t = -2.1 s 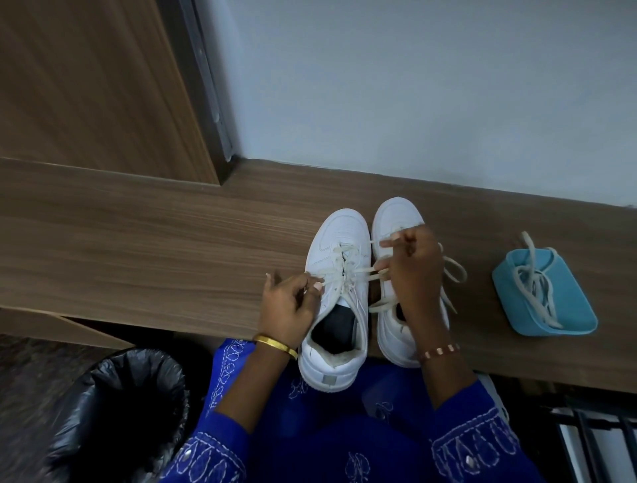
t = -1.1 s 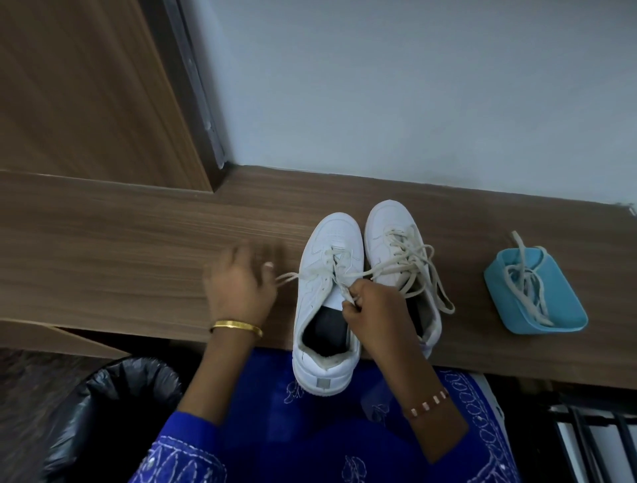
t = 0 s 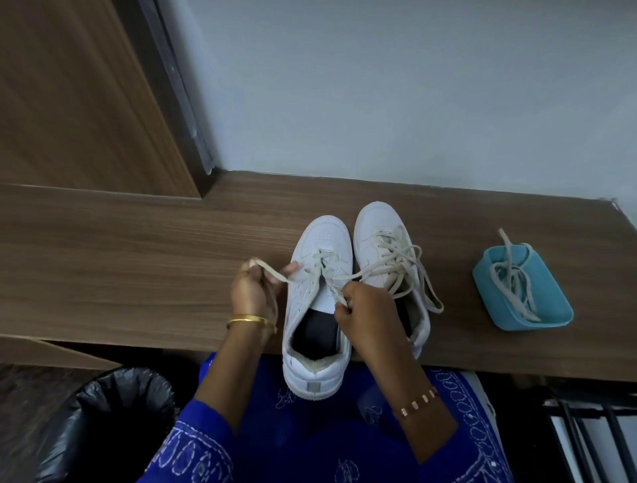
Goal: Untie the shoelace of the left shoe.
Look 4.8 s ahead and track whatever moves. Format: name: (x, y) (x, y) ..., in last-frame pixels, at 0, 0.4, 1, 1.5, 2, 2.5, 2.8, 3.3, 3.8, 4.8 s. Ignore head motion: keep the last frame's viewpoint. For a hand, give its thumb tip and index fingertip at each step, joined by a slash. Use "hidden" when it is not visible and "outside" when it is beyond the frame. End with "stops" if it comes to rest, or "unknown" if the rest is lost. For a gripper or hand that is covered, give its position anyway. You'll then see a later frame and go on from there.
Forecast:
off-white shoelace: (317, 273) (321, 271) (322, 266) (325, 262) (329, 264) (324, 267) (323, 266) (321, 265) stops
left hand: (258, 265)/(267, 267) (291, 275)/(280, 260) (286, 284)/(291, 260) (312, 258)/(317, 246) (312, 261)/(318, 257) (310, 266)/(315, 268) (306, 266)/(308, 268) (300, 266)/(304, 269) (319, 266)/(322, 256) (307, 259)/(315, 248)
right hand: (342, 297)/(351, 311) (342, 297)/(350, 311) (363, 293)/(356, 284) (344, 258)/(335, 250) (351, 257)/(342, 258) (340, 254)/(337, 258) (353, 250)/(346, 245) (353, 251)/(340, 260) (337, 261)/(328, 246) (344, 256)/(334, 245)

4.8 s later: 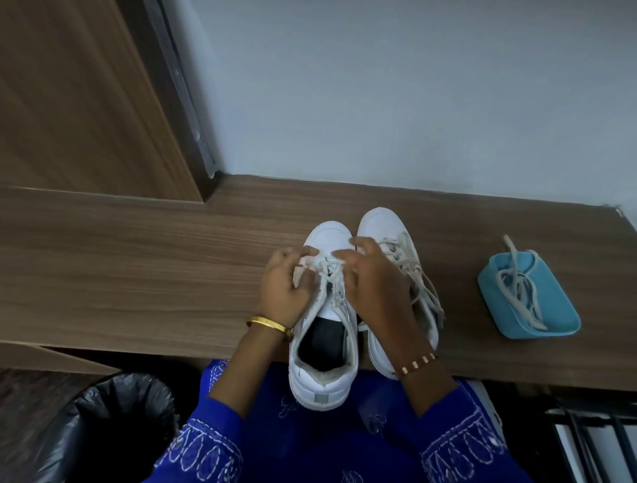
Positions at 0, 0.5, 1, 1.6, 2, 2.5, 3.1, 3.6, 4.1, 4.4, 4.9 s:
off-white shoelace: (327, 267) (328, 276) (326, 274) (342, 277) (331, 274) (338, 272) (333, 260) (332, 257) (334, 262) (340, 275) (327, 269)
left hand: (312, 266)/(319, 254) (302, 271)/(301, 280) (303, 280)/(305, 276) (294, 283)/(298, 290) (314, 282)/(311, 284) (308, 282)/(308, 287) (306, 295)/(309, 297) (308, 293)/(311, 298) (307, 293)/(311, 297) (305, 292)/(309, 299) (308, 269)/(316, 272)
right hand: (349, 262)/(338, 251) (369, 261)/(361, 263) (351, 279)/(338, 266) (417, 245)/(414, 234) (356, 283)/(347, 281) (365, 260)/(355, 231) (329, 268)/(339, 265) (328, 259)/(334, 254) (344, 254)/(337, 255) (387, 235)/(376, 231) (338, 274)/(347, 288)

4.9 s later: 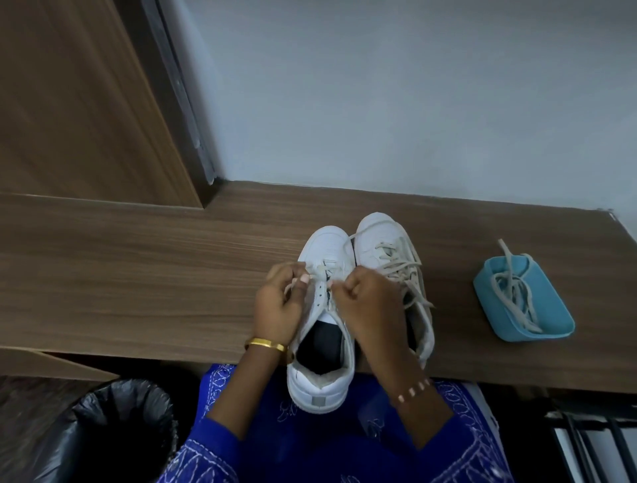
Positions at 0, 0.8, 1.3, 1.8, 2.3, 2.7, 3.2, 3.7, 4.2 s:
off-white shoelace: (323, 273) (324, 271) (304, 274) (308, 272) (289, 279) (281, 280) (281, 280) (281, 280) (312, 272)
left hand: (305, 274)/(313, 276) (315, 284)/(308, 271) (241, 262)/(249, 265) (295, 280)/(277, 261) (254, 271)/(261, 273) (302, 288)/(297, 281) (329, 312)/(314, 289) (288, 302)/(294, 303) (304, 309)/(306, 285)
right hand: (335, 278)/(344, 292) (331, 293)/(339, 308) (340, 297)/(347, 314) (338, 300)/(340, 312) (343, 300)/(342, 309) (338, 286)/(344, 299) (338, 292)/(338, 283) (367, 292)/(362, 288) (349, 267)/(346, 272)

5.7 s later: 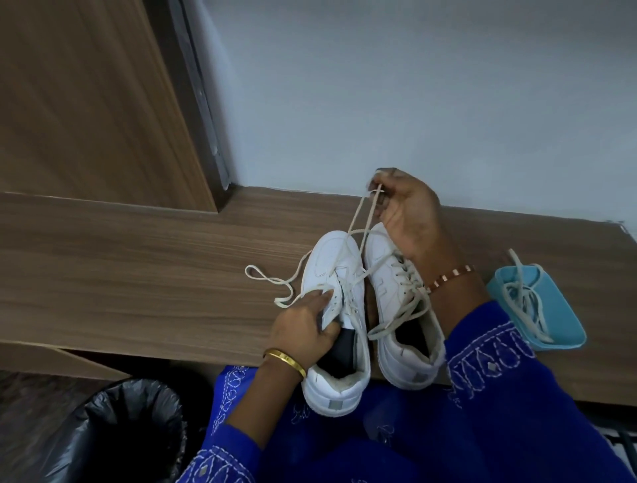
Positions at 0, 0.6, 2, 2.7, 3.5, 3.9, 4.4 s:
off-white shoelace: (343, 244) (317, 250) (307, 247) (324, 223) (313, 210) (306, 236) (325, 224)
right hand: (377, 177)/(375, 179) (323, 264)/(336, 263) (333, 257)/(328, 260) (330, 145)/(325, 147) (384, 182)/(379, 196) (350, 238)/(365, 254) (372, 164)/(373, 179)

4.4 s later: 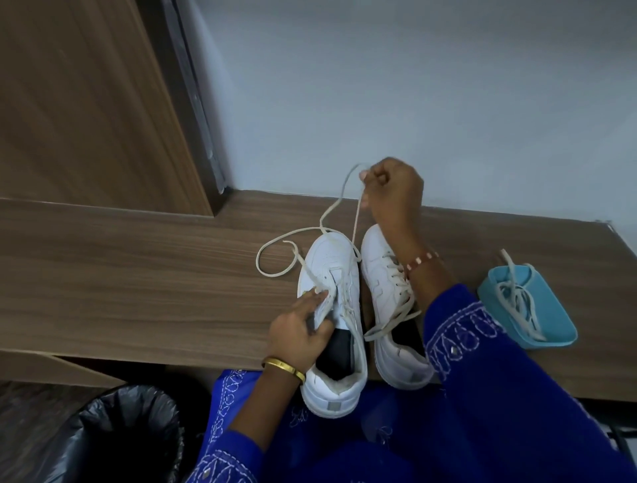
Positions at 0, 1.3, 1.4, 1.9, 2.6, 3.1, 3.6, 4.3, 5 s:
off-white shoelace: (321, 227) (317, 228) (319, 227) (299, 240) (303, 238) (302, 241) (304, 242) (305, 237) (297, 240)
left hand: (334, 318)/(328, 291) (334, 317)/(328, 288) (334, 318)/(328, 289) (331, 315)/(319, 287) (339, 310)/(320, 284) (306, 259)/(317, 264) (326, 264)/(326, 254) (317, 256)/(319, 246) (286, 281)/(287, 270)
right hand: (367, 168)/(368, 182) (380, 166)/(376, 172) (375, 167)/(370, 172) (341, 263)/(354, 279) (350, 251)/(354, 263) (331, 267)/(322, 263) (341, 269)/(334, 265) (353, 240)/(346, 242) (351, 225)/(345, 228)

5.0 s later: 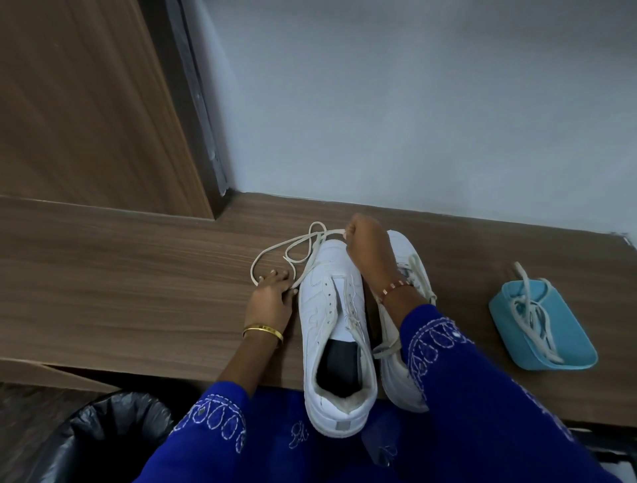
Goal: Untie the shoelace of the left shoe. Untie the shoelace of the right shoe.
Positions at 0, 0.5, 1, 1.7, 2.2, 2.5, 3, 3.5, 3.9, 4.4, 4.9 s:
white sneaker: (336, 336) (336, 336) (336, 336) (336, 336) (336, 336) (336, 336) (335, 336) (303, 279) (298, 272) stops
white sneaker: (408, 314) (408, 314) (408, 314) (408, 314) (408, 314) (408, 314) (408, 314) (408, 314) (408, 314) (418, 322) (409, 345)
off-white shoelace: (302, 249) (278, 261) (271, 256) (200, 244) (231, 281) (218, 288) stops
left hand: (288, 290)/(290, 278) (259, 290)/(241, 261) (258, 298)/(251, 267) (189, 246)/(185, 231) (223, 276)/(220, 265) (273, 288)/(278, 274) (330, 352)/(318, 306) (281, 274)/(288, 264) (280, 262)/(282, 241) (398, 313)/(397, 290) (384, 328)/(388, 315)
right hand: (358, 233)/(351, 235) (290, 249)/(290, 233) (280, 274)/(274, 273) (199, 249)/(200, 240) (258, 265)/(259, 268) (323, 274)/(314, 258) (343, 335)/(337, 292) (307, 267)/(306, 253) (315, 263)/(315, 243) (438, 311)/(429, 302) (416, 329)/(409, 325)

